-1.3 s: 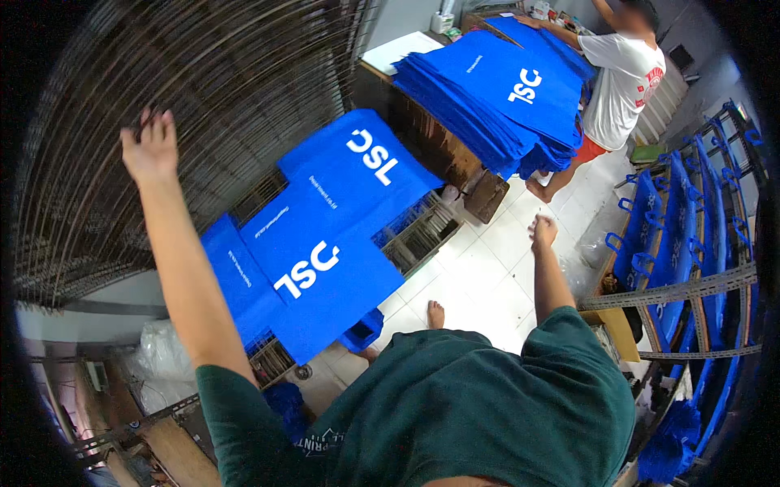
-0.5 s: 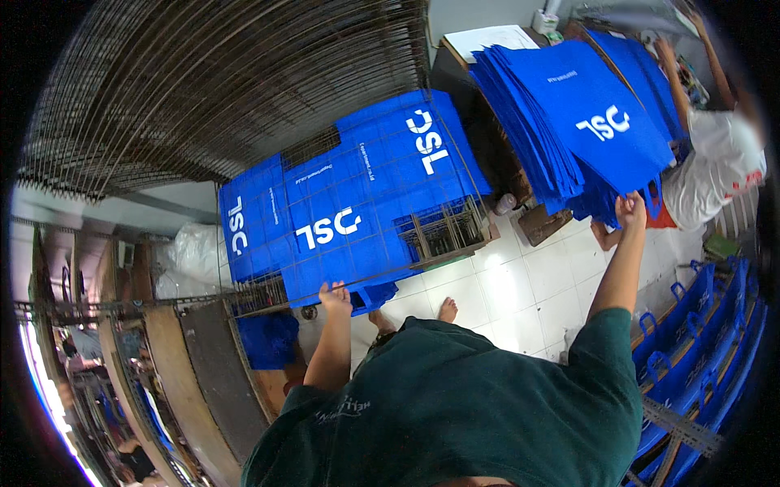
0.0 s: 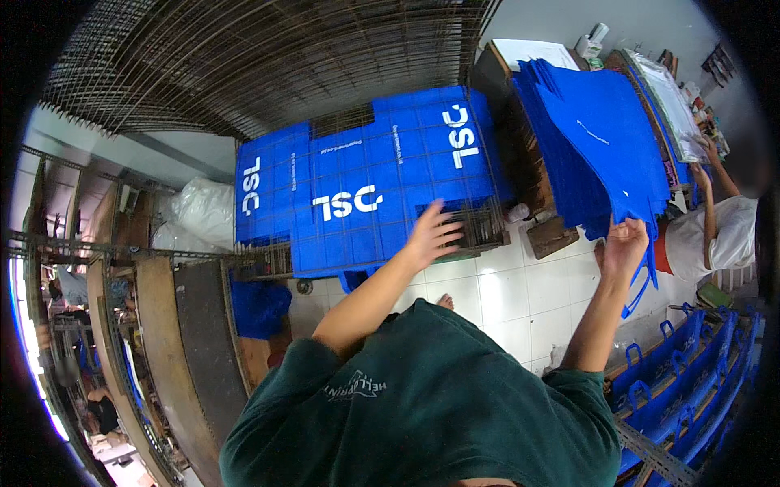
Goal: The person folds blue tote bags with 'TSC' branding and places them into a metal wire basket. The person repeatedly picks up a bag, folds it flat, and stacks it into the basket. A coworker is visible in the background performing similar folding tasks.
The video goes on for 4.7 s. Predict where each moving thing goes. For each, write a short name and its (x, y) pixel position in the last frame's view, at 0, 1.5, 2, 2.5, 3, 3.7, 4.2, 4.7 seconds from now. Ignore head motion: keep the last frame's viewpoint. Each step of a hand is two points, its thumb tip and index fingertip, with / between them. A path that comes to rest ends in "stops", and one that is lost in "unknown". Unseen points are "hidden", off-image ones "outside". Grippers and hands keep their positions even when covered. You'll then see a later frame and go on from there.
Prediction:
blue tote bag with white logo: (606, 152) (312, 196) (342, 202) stops
blue tote bag with white logo: hidden hidden hidden hidden hidden hidden (632, 123) (612, 152)
left hand: (433, 205)/(445, 217) (250, 254)/(248, 225) (303, 261)/(296, 253) (301, 255)/(294, 248) (300, 257)/(293, 249) (300, 259)/(292, 251) (292, 277)/(281, 270) (330, 284)/(321, 275)
right hand: (631, 220)/(635, 219) (424, 210)/(427, 174) (426, 238)/(435, 217) (427, 244)/(435, 226) (429, 246)/(434, 231) (431, 245)/(437, 231) (524, 229)/(535, 225) (633, 240)/(623, 234)

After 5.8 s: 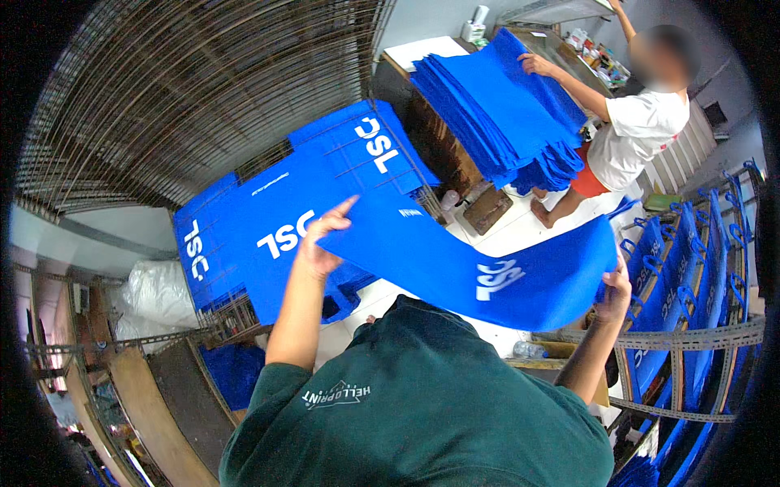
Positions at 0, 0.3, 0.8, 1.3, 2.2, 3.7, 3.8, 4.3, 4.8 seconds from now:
blue tote bag with white logo: (478, 268) (367, 216) (333, 142) (359, 149) stops
left hand: (343, 225)/(361, 199) (237, 204)/(249, 161) (283, 228)/(265, 212) (326, 223)/(314, 225) (335, 233)/(329, 234) (337, 239)/(328, 243) (342, 251)/(335, 257) (340, 321)/(334, 319) (344, 312)/(338, 306)
right hand: (606, 274)/(599, 234) (510, 205)/(497, 169) (436, 157)/(429, 136) (445, 166)/(443, 155) (451, 169)/(452, 161) (445, 186)/(450, 177) (448, 203)/(452, 193) (483, 302)/(490, 295) (509, 327)/(510, 318)

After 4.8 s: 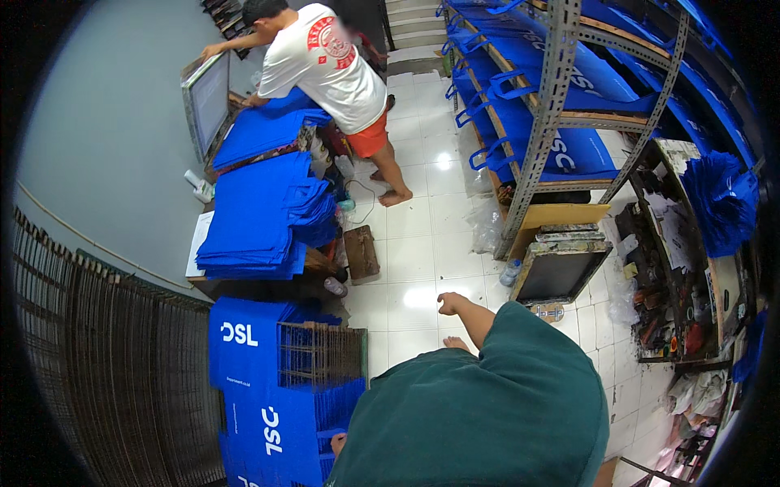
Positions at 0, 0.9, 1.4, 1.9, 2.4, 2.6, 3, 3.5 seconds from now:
left hand: (352, 431)/(346, 431) (386, 417)/(379, 414) (385, 416)/(377, 411) unknown
right hand: (444, 309)/(440, 301) (462, 280)/(458, 270) (460, 289)/(455, 280) (479, 290)/(477, 280) (459, 285)/(455, 275) (457, 285)/(452, 275) (465, 278)/(460, 268) (470, 281)/(465, 271)

